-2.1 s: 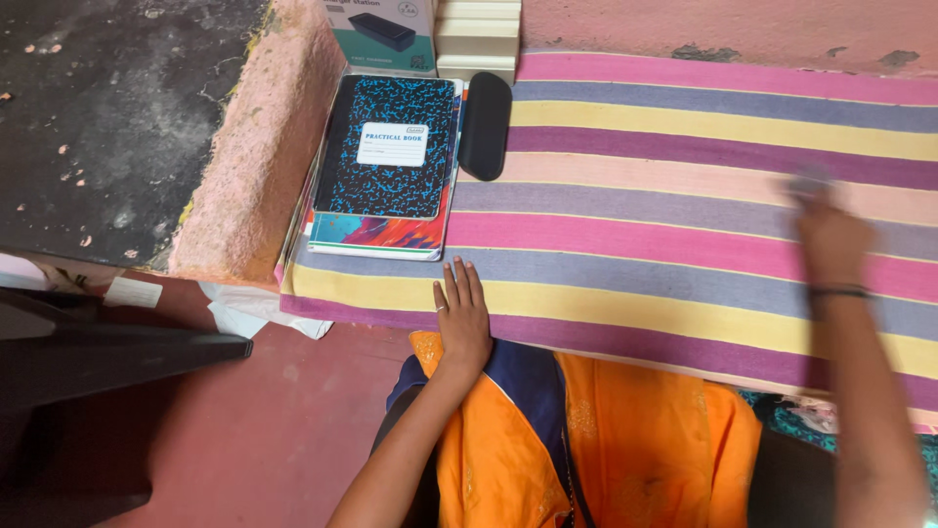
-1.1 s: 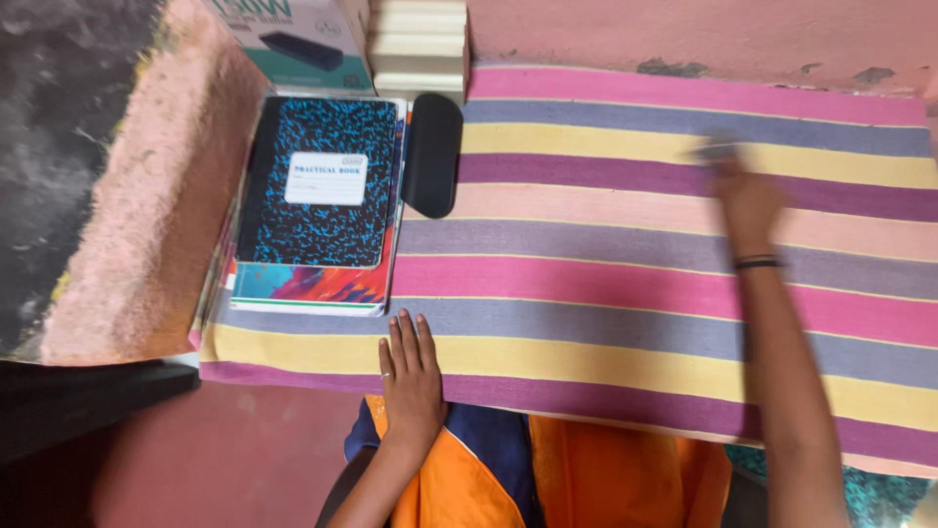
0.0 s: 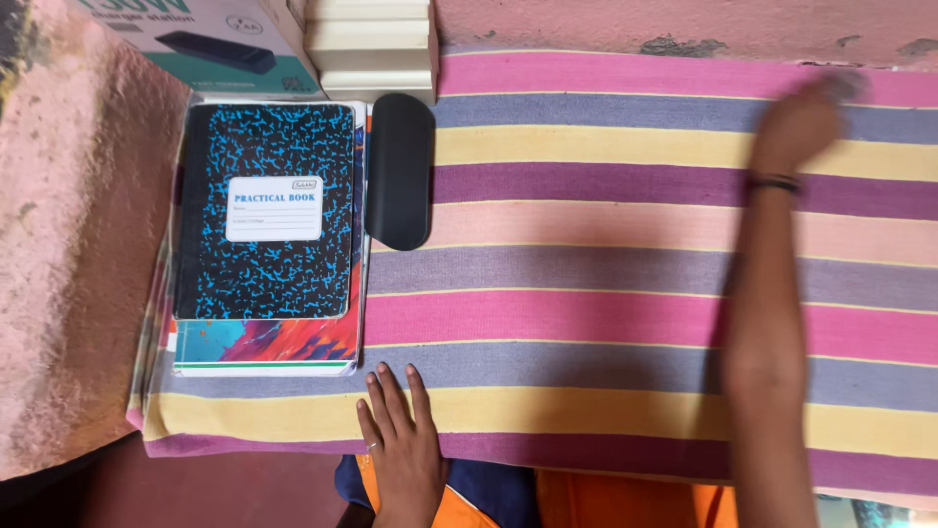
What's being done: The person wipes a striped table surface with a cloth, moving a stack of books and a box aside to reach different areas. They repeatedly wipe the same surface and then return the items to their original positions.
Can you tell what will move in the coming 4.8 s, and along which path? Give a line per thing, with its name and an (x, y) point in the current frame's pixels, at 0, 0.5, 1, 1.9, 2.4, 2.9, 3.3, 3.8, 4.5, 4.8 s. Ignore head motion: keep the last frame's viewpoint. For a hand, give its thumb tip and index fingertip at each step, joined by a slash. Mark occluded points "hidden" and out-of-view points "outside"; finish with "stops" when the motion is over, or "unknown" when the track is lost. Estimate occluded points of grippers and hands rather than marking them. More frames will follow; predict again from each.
grey checked cloth: (841, 85) (644, 38) (763, 136) outside (598, 390) (606, 394) (611, 398) (756, 347) (606, 263) (550, 232)
left hand: (426, 436)/(407, 360) (422, 443)/(413, 364) (442, 427)/(412, 362) (450, 434)/(424, 368) (442, 442)/(418, 372) (444, 431)/(425, 363) (442, 419)/(427, 366) (432, 406)/(436, 366) (429, 411)/(433, 360) (433, 406)/(436, 355)
right hand: (804, 84)/(823, 75) (655, 63)/(674, 62) outside outside (614, 425)/(619, 409) outside (631, 432)/(624, 414) (743, 346)/(791, 304) (685, 233)/(670, 219) (551, 210)/(544, 207)

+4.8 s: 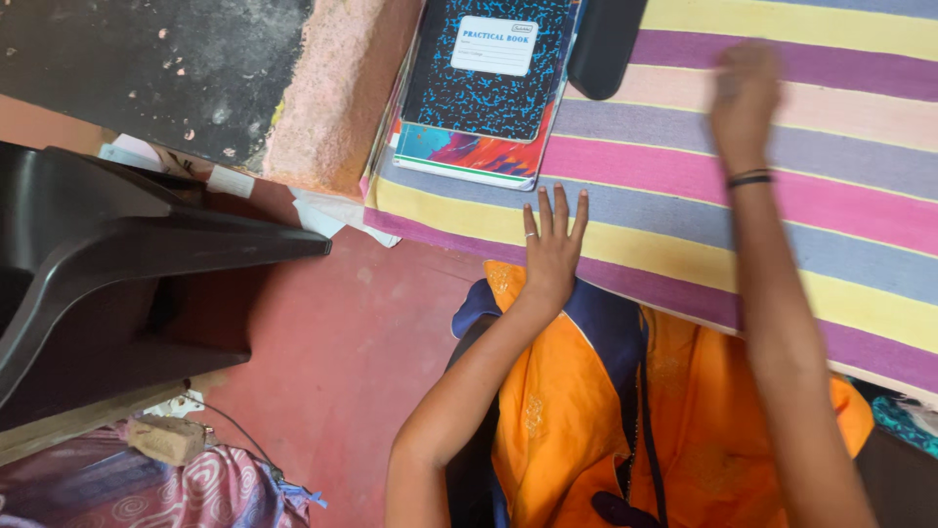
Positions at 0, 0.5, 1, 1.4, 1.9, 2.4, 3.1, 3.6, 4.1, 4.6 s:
grey checked cloth: (727, 85) outside outside outside (657, 174) outside (715, 240) stops
black glasses case: (605, 44) (605, 44) (605, 44) (605, 44) (605, 44) (605, 44) (605, 44) (595, 29) (709, 82) outside
left hand: (559, 245)/(580, 190) (560, 265)/(583, 193) (559, 267)/(575, 193) (549, 263)/(571, 199) (559, 264)/(578, 201) (555, 244)/(572, 196) (565, 239)/(577, 190) (566, 249)/(581, 187) (558, 255)/(577, 190) (547, 269)/(560, 197)
right hand: (730, 70)/(723, 67) (730, 12)/outside outside outside (656, 198)/(639, 186) outside (598, 210)/(587, 195) (557, 81)/(586, 34) (661, 141)/(695, 92) outside

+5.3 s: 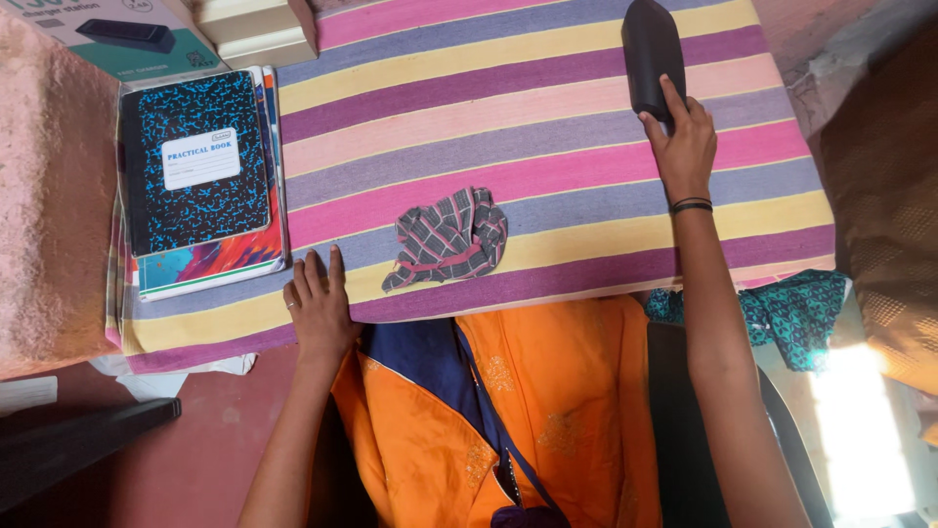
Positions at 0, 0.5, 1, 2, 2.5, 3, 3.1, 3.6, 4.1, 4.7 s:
black glasses case: (654, 60) (742, 54) (748, 47) (767, 87) (784, 81) (767, 88) hidden hidden hidden (775, 52)
cream ridged holder: (258, 29) (258, 29) (258, 29) (258, 29) (258, 29) (258, 29) (258, 29) (258, 29) outside outside
left hand: (361, 313)/(331, 248) (360, 314)/(333, 249) (371, 318)/(335, 248) (415, 200)/(362, 183) (412, 129)/(376, 126) (398, 119)/(377, 125) (395, 116)/(382, 126) (357, 112)/(357, 125) (340, 112)/(341, 128) (336, 107)/(339, 129)
right hand: (641, 118)/(667, 76) (702, 99)/(771, 85) (736, 89)/(781, 81) (765, 105)/(787, 114) (755, 106)/(805, 101) (755, 117)/(801, 124) unknown

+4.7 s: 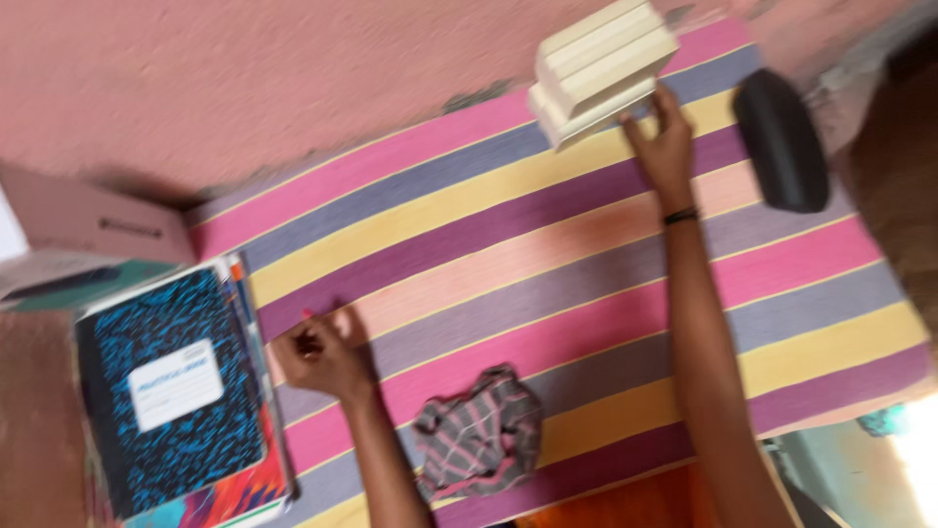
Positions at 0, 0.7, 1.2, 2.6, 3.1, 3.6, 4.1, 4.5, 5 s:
grey checked cloth: (479, 434) (479, 434) (479, 434) (479, 434) (479, 434) (479, 434) (485, 404) (454, 442) (453, 443)
black glasses case: (781, 141) (781, 141) (781, 141) (772, 115) (767, 123) (757, 142) stops
cream ridged holder: (602, 70) (623, 58) (705, 31) (685, 62) stops
left hand: (308, 304)/(317, 323) (584, 133)/(553, 106) (665, 96)/(626, 73) (700, 90)/(667, 77) (706, 91)/(665, 79) (706, 111)/(666, 84) (589, 367)/(547, 315) (481, 422)/(468, 401) (474, 430)/(451, 401)
right hand: (612, 121)/(641, 80) (623, 132)/(667, 101) (675, 100)/(716, 72) (750, 154)/(800, 93) (748, 155)/(805, 99) (842, 115)/(876, 107) unknown

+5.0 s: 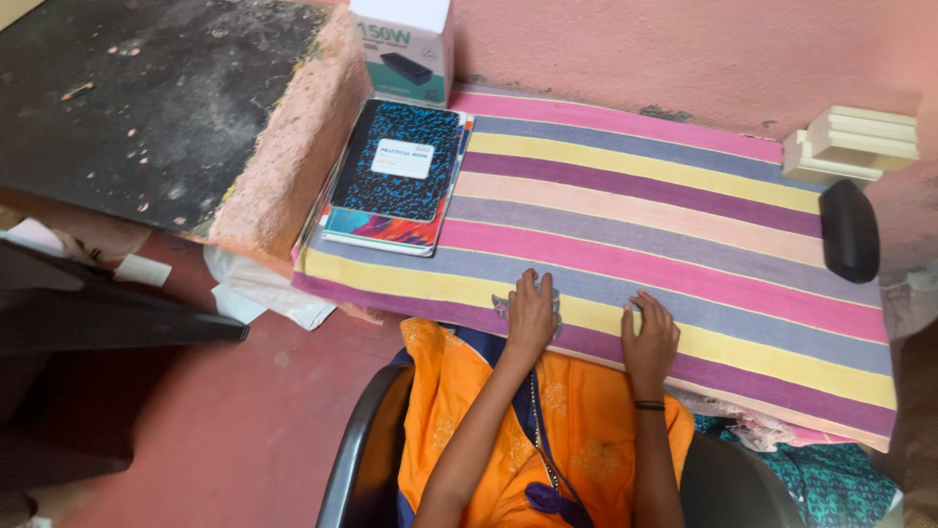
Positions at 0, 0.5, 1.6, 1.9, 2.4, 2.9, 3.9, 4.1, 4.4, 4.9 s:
grey checked cloth: (526, 311) (502, 309) (544, 317) stops
stack of notebooks: (399, 175) (399, 175) (399, 175) (399, 181) (403, 183) (417, 180) (622, 217) (653, 218) (672, 221) (659, 221)
left hand: (547, 309)/(545, 279) (507, 297)/(491, 274) (384, 192)/(338, 192) (368, 205)/(330, 209) (390, 194)/(326, 202) (400, 187)/(350, 203) (602, 232)/(549, 227) (629, 241)/(578, 229) (655, 246)/(600, 229) (651, 168)/(623, 134)
right hand: (626, 310)/(634, 302) (626, 318)/(632, 309) (640, 318)/(643, 316) (644, 316)/(647, 315) (642, 313)/(643, 312) (638, 308)/(641, 309) (647, 312)/(673, 302) (655, 307)/(707, 304) (646, 305)/(703, 303) (646, 302)/(725, 284)

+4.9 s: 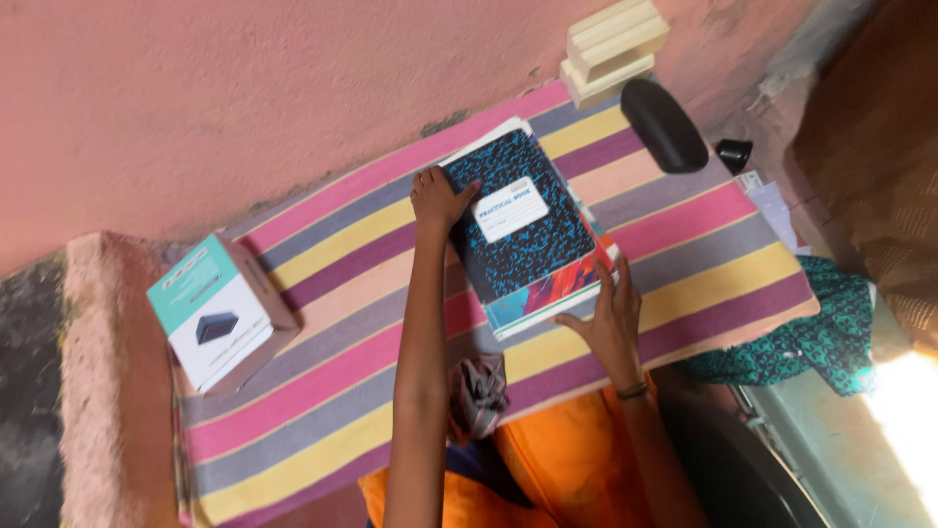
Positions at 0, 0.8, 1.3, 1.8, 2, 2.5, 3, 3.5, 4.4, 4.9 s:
stack of notebooks: (519, 226) (511, 221) (514, 223) (514, 223) (510, 224) (519, 222) (535, 227) (597, 207) (606, 204) (606, 201)
left hand: (479, 185)/(435, 170) (483, 151)/(452, 151) (479, 152)/(451, 154) (481, 153)/(453, 155) (478, 154)/(451, 156) (445, 213)/(421, 222) (484, 223)/(468, 230) (546, 201)/(526, 208) (553, 199)/(535, 205) (522, 239)/(494, 222)
right hand: (555, 318)/(606, 260) (550, 310)/(596, 256) (553, 307)/(594, 256) (552, 302)/(601, 253) (555, 297)/(605, 250) (627, 232)/(642, 216) (621, 231)/(623, 226) (701, 206)/(694, 208) stops

